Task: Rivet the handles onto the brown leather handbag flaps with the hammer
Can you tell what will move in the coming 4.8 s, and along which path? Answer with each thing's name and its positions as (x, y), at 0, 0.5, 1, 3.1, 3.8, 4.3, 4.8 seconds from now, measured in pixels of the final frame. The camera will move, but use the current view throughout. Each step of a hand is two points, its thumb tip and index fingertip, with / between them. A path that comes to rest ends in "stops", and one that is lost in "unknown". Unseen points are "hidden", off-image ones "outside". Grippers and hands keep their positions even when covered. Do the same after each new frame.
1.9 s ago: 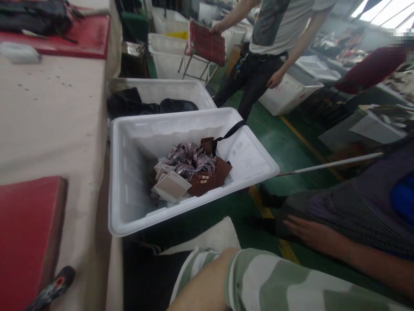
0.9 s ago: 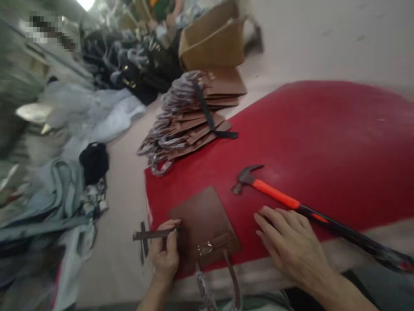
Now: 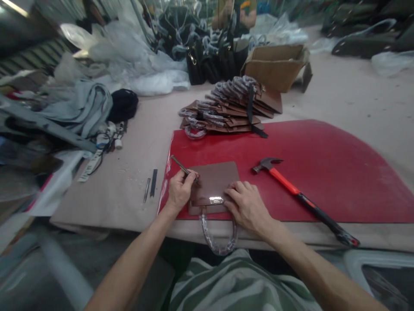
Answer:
brown leather flap with wrapped handle: (214, 187) (214, 187) (215, 187) hidden hidden (234, 185) (234, 185)
two-pronged metal punch: (183, 168) (164, 174) (145, 179) hidden hidden (146, 181) (146, 181)

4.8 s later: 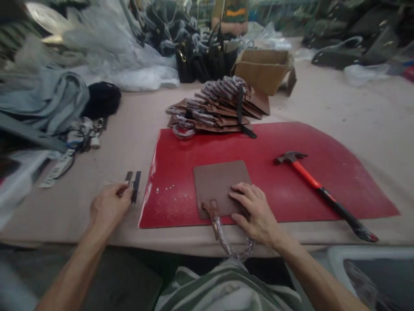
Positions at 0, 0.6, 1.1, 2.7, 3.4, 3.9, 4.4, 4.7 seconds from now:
dark flat chisel punch: (136, 187) (136, 187) (136, 187) (135, 178) (212, 200) (217, 203) (222, 201) (224, 200)
left hand: (131, 187)/(128, 187) (141, 185)/(133, 191) (127, 184)/(130, 183) (142, 185)/(136, 184) (217, 202)/(217, 197) (222, 204)/(223, 199) (225, 202)/(228, 199) (226, 202)/(230, 199)
right hand: (234, 212)/(231, 195) (234, 213)/(232, 196) (235, 209)/(232, 194) (237, 212)/(233, 196) (238, 212)/(234, 196) (238, 212)/(235, 197) (243, 213)/(239, 196) (296, 190)/(295, 178)

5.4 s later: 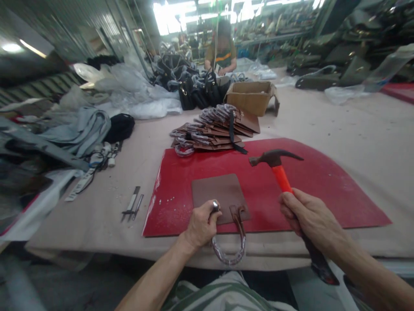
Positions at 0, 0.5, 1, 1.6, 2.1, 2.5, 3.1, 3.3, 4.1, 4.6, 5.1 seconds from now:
claw hammer with orange and black handle: (292, 203) (307, 223) (279, 212) (275, 204) stops
brown leather flap with wrapped handle: (219, 198) (219, 198) (219, 198) (219, 196) (220, 204) (221, 205) (225, 206) (225, 208) (224, 209) stops
dark flat chisel punch: (215, 206) (216, 206) (216, 207) (214, 213) (209, 212) (206, 208) (208, 209) (207, 208) (207, 212) (209, 213) (215, 210)
right hand: (281, 193)/(287, 206) (281, 211)/(284, 224) (269, 213)/(276, 223) (247, 213)/(246, 211) (237, 238)/(242, 235) (237, 240)/(242, 238) (237, 238)/(234, 251) (231, 232)/(232, 255) (227, 234)/(234, 231) (226, 231)/(233, 226) (226, 228)/(222, 238)

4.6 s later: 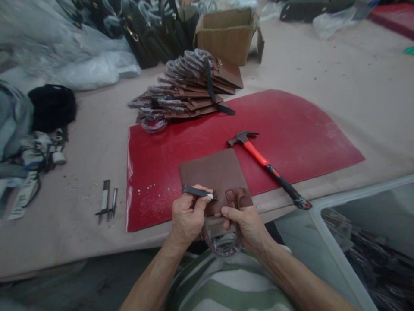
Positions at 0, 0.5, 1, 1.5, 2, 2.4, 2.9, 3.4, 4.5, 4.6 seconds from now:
claw hammer with orange and black handle: (268, 166) (268, 166) (270, 168) (277, 178) (389, 214) (283, 182) (251, 162) stops
dark flat chisel punch: (199, 193) (204, 188) (214, 193) (216, 190) (216, 188) (216, 190) (209, 184) (141, 172) (152, 177) (152, 177)
slim round metal punch: (115, 202) (115, 202) (115, 202) (115, 202) (115, 202) (115, 202) (115, 202) (115, 202) (112, 196) (117, 193)
left hand: (207, 195)/(208, 192) (210, 193)/(213, 190) (217, 198)/(219, 194) (216, 197)/(219, 193) (216, 197)/(219, 194) (216, 197)/(220, 193) (208, 188)/(209, 186) (151, 175)/(153, 176) (121, 197)/(114, 203) (122, 195)/(115, 202)
right hand: (221, 208)/(227, 199) (220, 204)/(217, 214) (269, 181)/(270, 179) (271, 168)/(277, 182) (345, 226)/(343, 236) (277, 183)/(284, 193) (227, 207)/(219, 184) (220, 200)/(211, 178) (214, 190)/(204, 169) (215, 190)/(204, 169)

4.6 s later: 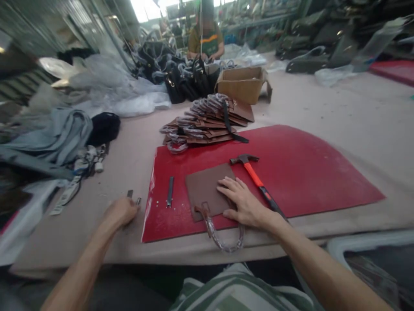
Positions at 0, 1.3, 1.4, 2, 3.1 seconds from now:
claw hammer with orange and black handle: (262, 188) (262, 188) (262, 188) (267, 192) (280, 194)
slim round metal punch: (138, 203) (212, 191) (215, 194) (216, 195) (218, 197)
left hand: (141, 206)/(135, 211) (212, 192)/(215, 193) (215, 196)/(218, 196) (217, 199)/(220, 201) (217, 200)/(221, 202)
right hand: (225, 211)/(217, 189) (226, 211)/(218, 191) (226, 211)/(218, 190) (260, 189)/(259, 185) (271, 191)/(280, 203)

